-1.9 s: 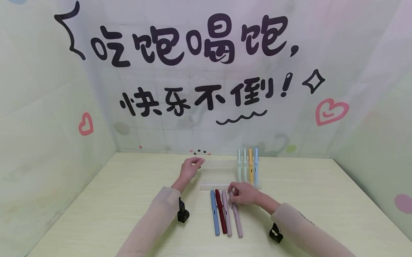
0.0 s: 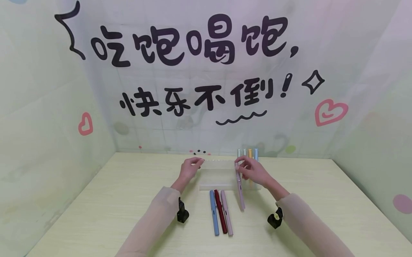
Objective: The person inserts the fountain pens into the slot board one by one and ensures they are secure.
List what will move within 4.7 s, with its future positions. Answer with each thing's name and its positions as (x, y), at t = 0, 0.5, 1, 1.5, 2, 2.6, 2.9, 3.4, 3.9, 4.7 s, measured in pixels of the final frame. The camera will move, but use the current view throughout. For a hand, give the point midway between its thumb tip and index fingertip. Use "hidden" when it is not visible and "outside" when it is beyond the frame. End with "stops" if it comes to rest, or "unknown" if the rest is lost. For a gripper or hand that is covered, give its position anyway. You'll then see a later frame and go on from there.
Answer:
lilac fountain pen: (239, 186) (240, 175) (238, 168) (237, 162) (235, 163) (234, 166) stops
right hand: (230, 166) (232, 155) (232, 148) (232, 144) (231, 147) (228, 151) stops

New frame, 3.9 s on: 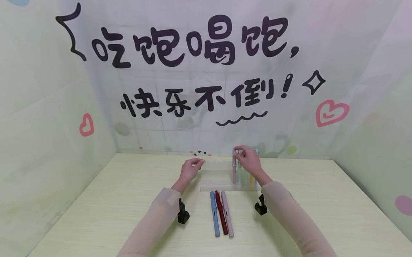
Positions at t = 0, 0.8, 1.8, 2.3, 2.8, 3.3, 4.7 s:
lilac fountain pen: (227, 214) (227, 214) (227, 214) (230, 216) (236, 216) (241, 215) (239, 194)
right hand: (228, 151) (229, 150) (217, 192) (215, 197) (219, 198) (220, 198) (225, 173)

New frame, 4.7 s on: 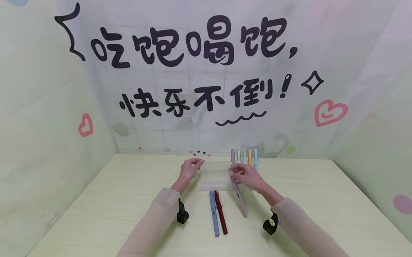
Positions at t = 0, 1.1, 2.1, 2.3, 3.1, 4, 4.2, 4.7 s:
lilac fountain pen: (238, 193) (232, 172) (228, 166) stops
right hand: (224, 172) (225, 150) (223, 149) stops

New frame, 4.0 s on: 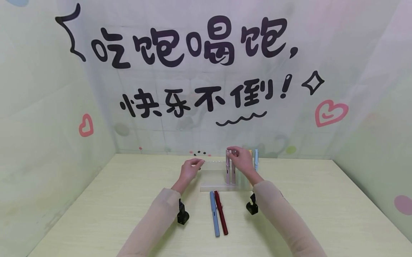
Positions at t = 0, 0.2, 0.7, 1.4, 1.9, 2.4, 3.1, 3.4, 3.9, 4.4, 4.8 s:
dark red fountain pen: (221, 213) (221, 213) (221, 213) (221, 213) (221, 213) (223, 216) (228, 216) (230, 215) (231, 209) (231, 202) (231, 192)
right hand: (221, 151) (221, 151) (222, 152) (215, 186) (211, 195) (212, 198) (212, 201) (213, 198) (216, 189) (219, 179) (221, 172)

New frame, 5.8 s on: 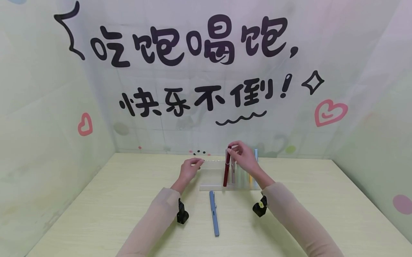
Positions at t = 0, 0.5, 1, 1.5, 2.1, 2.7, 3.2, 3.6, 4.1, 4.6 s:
right hand: (222, 148) (221, 147) (219, 151) (217, 153) (215, 153) (216, 152) (216, 152) (216, 152) (216, 152) (212, 175)

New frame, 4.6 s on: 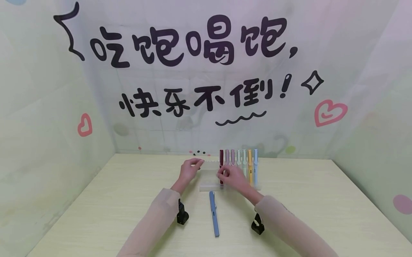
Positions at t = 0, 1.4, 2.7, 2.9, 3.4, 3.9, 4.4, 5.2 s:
blue fountain pen: (214, 214) (221, 215) (222, 218) (226, 216) (227, 210) (228, 199) (228, 184) (222, 165)
right hand: (212, 175) (207, 200) (206, 200) (208, 198) (209, 192) (212, 179) (218, 163) (217, 146)

